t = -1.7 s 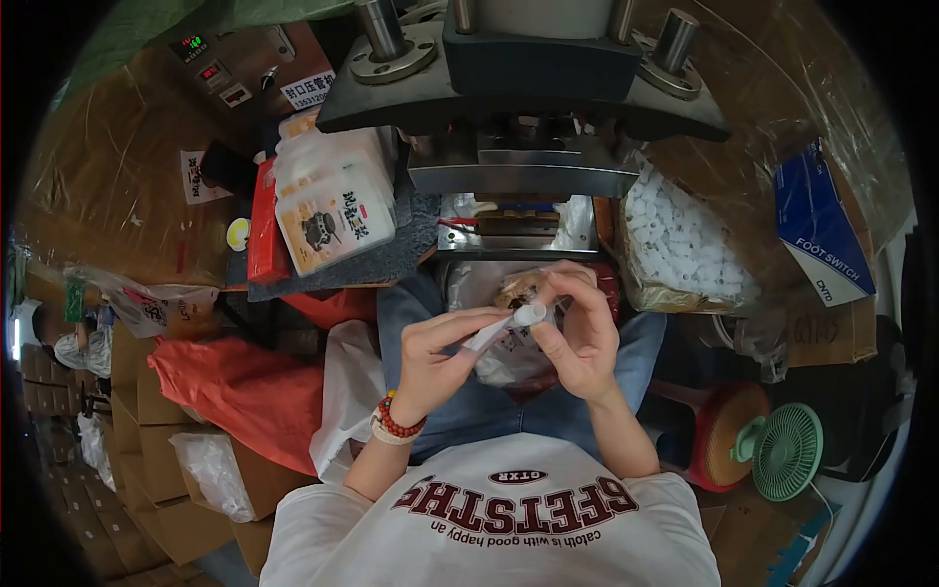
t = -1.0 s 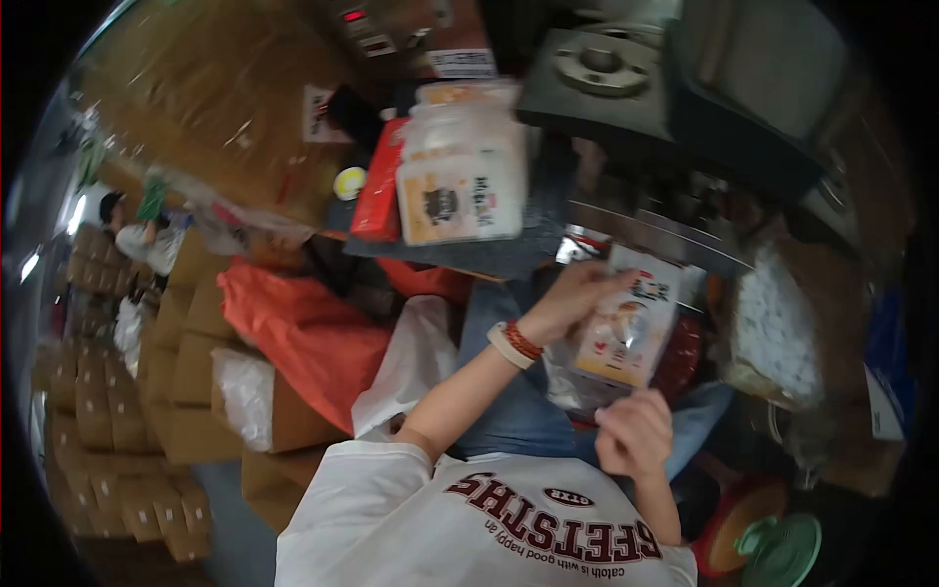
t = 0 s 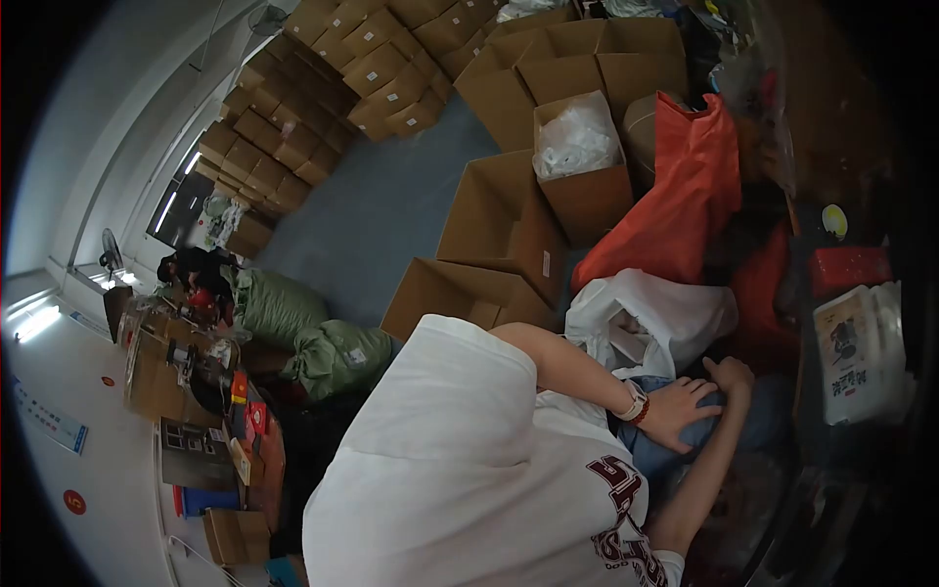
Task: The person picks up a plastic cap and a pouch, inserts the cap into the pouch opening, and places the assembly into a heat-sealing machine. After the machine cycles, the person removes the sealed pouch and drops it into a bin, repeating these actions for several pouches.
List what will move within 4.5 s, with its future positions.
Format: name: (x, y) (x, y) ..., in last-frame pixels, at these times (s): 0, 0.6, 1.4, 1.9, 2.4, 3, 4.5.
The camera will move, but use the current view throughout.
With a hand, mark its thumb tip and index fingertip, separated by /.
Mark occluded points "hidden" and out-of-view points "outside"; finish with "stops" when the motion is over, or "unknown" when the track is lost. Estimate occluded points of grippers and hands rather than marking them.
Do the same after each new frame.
printed plastic pouch: (847, 357) (847, 357) (847, 357) (847, 357) (802, 386) (765, 492) (753, 542)
left hand: (683, 450)/(718, 408) (683, 434)/(711, 393) (692, 433)/(728, 390) (736, 427)/(769, 407) (782, 408)/(809, 422) (748, 490)/(758, 520) (790, 542)/(780, 546)
right hand: (705, 362)/(718, 376) (701, 344)/(718, 363) (668, 479)/(686, 486) outside outside (721, 561)/(741, 568) outside

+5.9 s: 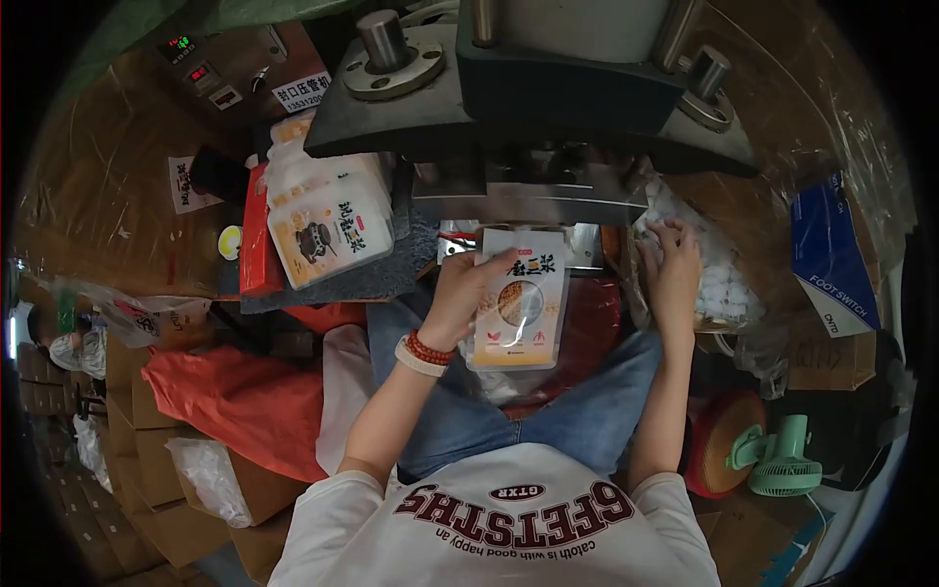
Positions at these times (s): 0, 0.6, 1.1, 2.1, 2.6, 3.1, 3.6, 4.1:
printed plastic pouch: (330, 236) (357, 293) (428, 331) (521, 332) (523, 285) (523, 285) hidden hidden
printed plastic pouch: hidden (329, 234) (329, 234) (329, 234) (329, 234) (417, 322) (520, 315) (524, 287)
white plastic spout cap: hidden hidden hidden (530, 255) (528, 245) (527, 236) hidden hidden
white plastic spout cap: hidden hidden hidden hidden (679, 260) (607, 246) (524, 234) hidden
left hand: (510, 255)/(518, 264) (366, 329)/(372, 297) (421, 361)/(441, 331) (516, 294)/(520, 310) (401, 244)/(359, 211) (413, 356)/(438, 323) (519, 285)/(524, 289) (388, 267)/(352, 224)
right hand: (652, 238)/(659, 222) (661, 274)/(664, 258) (663, 274)/(667, 257) (673, 288)/(687, 252) (670, 262)/(678, 245) (502, 354)/(491, 329) (647, 262)/(663, 228) (662, 258)/(665, 233)

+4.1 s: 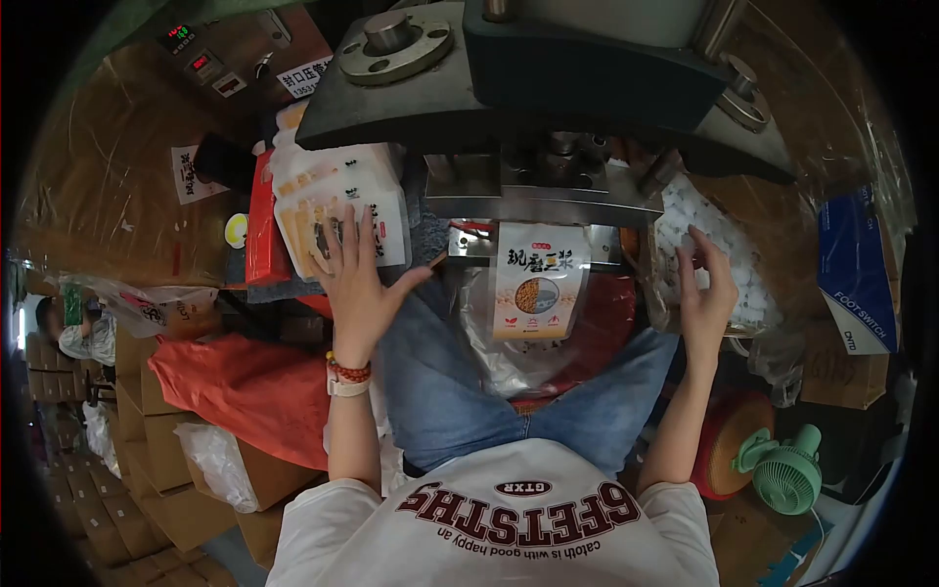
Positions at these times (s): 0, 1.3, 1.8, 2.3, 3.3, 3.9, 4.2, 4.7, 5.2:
printed plastic pouch: hidden (337, 227) (401, 298) (544, 357) (548, 312) (548, 312) (548, 312) hidden hidden
printed plastic pouch: hidden hidden (337, 227) (337, 227) (337, 227) (426, 305) (502, 360) (540, 300) (539, 296)
printed plastic pouch: hidden hidden hidden hidden hidden (337, 232) (337, 232) (337, 232) (360, 281)
white plastic spout cap: hidden hidden (705, 247) (599, 357) hidden (549, 230) hidden hidden hidden
white plastic spout cap: hidden hidden hidden hidden hidden (544, 329) (543, 351) hidden hidden
left hand: (396, 258)/(359, 213) (492, 244)/(483, 230) (399, 325)/(417, 297) (507, 362)/(535, 338) (485, 247)/(476, 233) (421, 336)/(439, 310) (475, 357)/(502, 340) (527, 249)/(534, 260) (375, 309)/(379, 281)
right hand: (683, 257)/(687, 232) (666, 252)/(672, 227) (693, 245)/(707, 248) (565, 374)/(585, 350) (663, 262)/(667, 244) (534, 349)/(546, 317) (536, 380)/(534, 334) (661, 248)/(667, 224) (692, 268)/(694, 250)

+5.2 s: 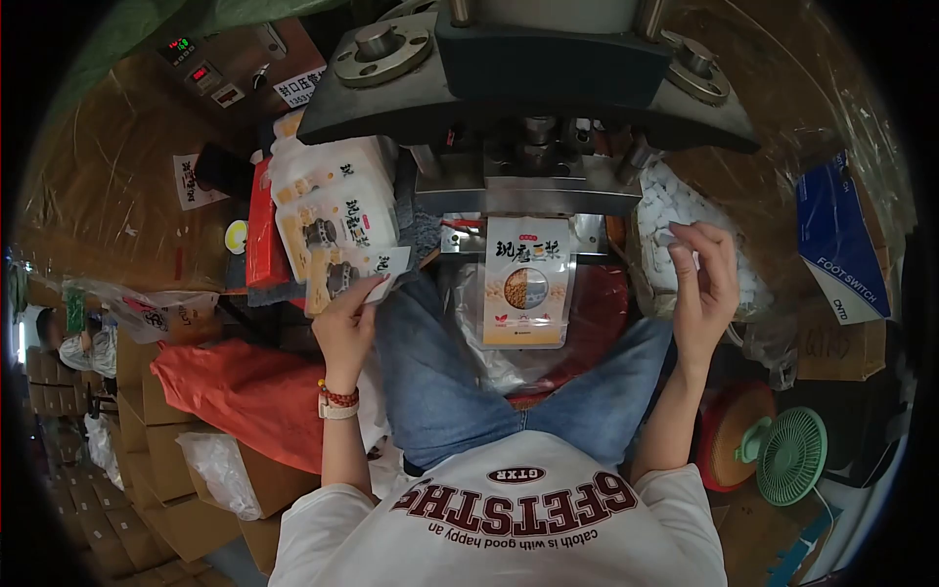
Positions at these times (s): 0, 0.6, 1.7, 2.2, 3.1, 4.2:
printed plastic pouch: (357, 276) (362, 276) (483, 322) (488, 346) (492, 265) (492, 265)
printed plastic pouch: (335, 225) (335, 225) (335, 225) (335, 225) (335, 225) (391, 290)
white plastic spout cap: (673, 239) (521, 324) hidden hidden hidden hidden
left hand: (372, 306)/(375, 279) (397, 289)/(396, 261) (467, 326)/(496, 303) (481, 342)/(502, 319) (393, 194)/(371, 179) (396, 319)/(404, 291)
right hand: (673, 247)/(673, 229) (538, 331)/(531, 307) (535, 337)/(536, 302) (539, 366)/(531, 318) (463, 583)/outside (623, 316)/(641, 282)

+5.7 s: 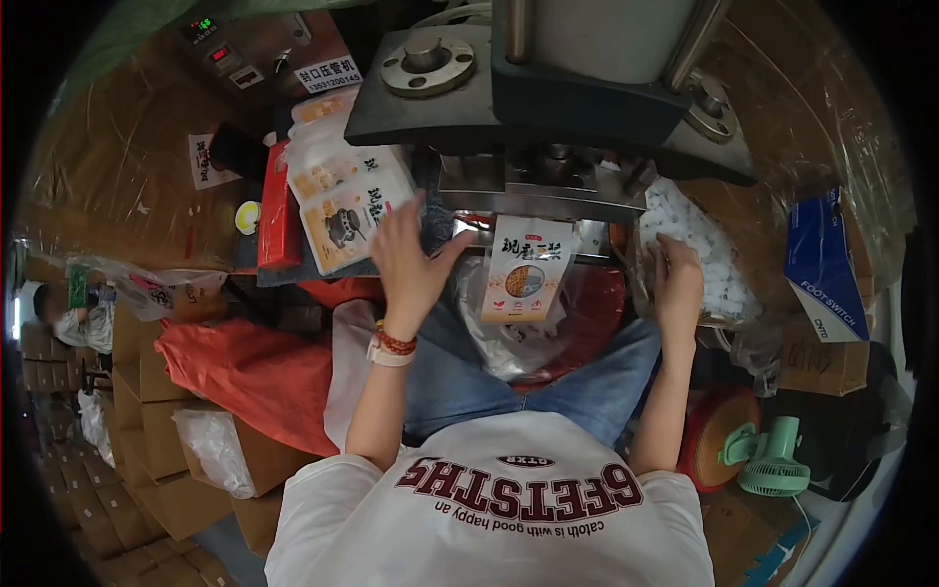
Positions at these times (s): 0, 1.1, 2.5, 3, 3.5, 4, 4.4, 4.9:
printed plastic pouch: (354, 220) (535, 284) hidden hidden hidden hidden hidden hidden
printed plastic pouch: hidden (368, 241) (532, 282) stops
printed plastic pouch: hidden hidden (363, 227) (367, 242) (359, 238) (371, 244) (378, 259) (489, 331)
white plastic spout cap: hidden hidden (545, 223) (540, 247) (535, 270) hidden hidden hidden
white plastic spout cap: hidden hidden hidden hidden (596, 333) (544, 372) (478, 417) (522, 327)
left hand: (462, 235)/(416, 195) (525, 238)/(532, 250) (533, 246)/(539, 249) (418, 280)/(402, 236) (396, 243)/(388, 229) (418, 272)/(404, 232) (394, 289)/(407, 261) (476, 340)/(493, 322)
right hand: (657, 251)/(660, 235) (656, 246)/(668, 233) (660, 248)/(673, 225) (661, 259)/(666, 243) (610, 346)/(614, 322) (528, 525)/(507, 537) (510, 419)/(502, 413) (535, 344)/(534, 309)

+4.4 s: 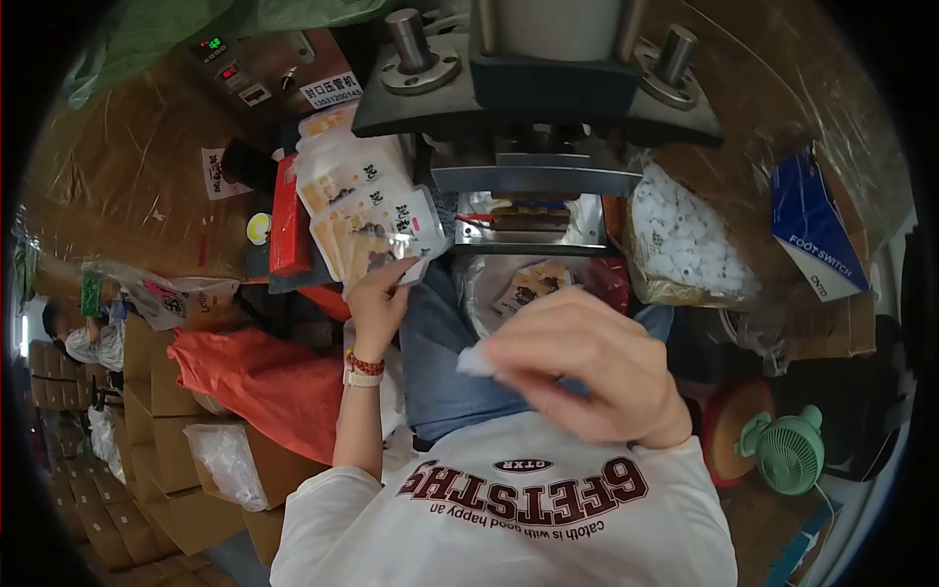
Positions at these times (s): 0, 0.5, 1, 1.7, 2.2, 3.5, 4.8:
printed plastic pouch: (384, 255) (489, 305) (532, 272) (531, 250) hidden hidden hidden
printed plastic pouch: hidden (380, 231) (380, 231) (439, 285) (530, 281) hidden hidden
printed plastic pouch: hidden hidden hidden (370, 227) (370, 227) (469, 281) (524, 274)
printed plastic pouch: hidden hidden hidden hidden hidden (379, 235) (415, 271)
white plastic spout cap: (475, 360) (521, 302) (525, 261) (530, 207) hidden hidden hidden
left hand: (401, 287)/(413, 259) (480, 326)/(495, 305) (523, 230)/(530, 234) (443, 306)/(464, 274) (526, 243)/(534, 245) (463, 307)/(490, 279) (421, 298)/(428, 272)
right hand: (509, 369)/(496, 349) (535, 320)/(531, 284) (645, 239)/(650, 222) (520, 307)/(506, 284) (652, 236)/(664, 210) (559, 305)/(554, 281) (549, 285)/(541, 248)

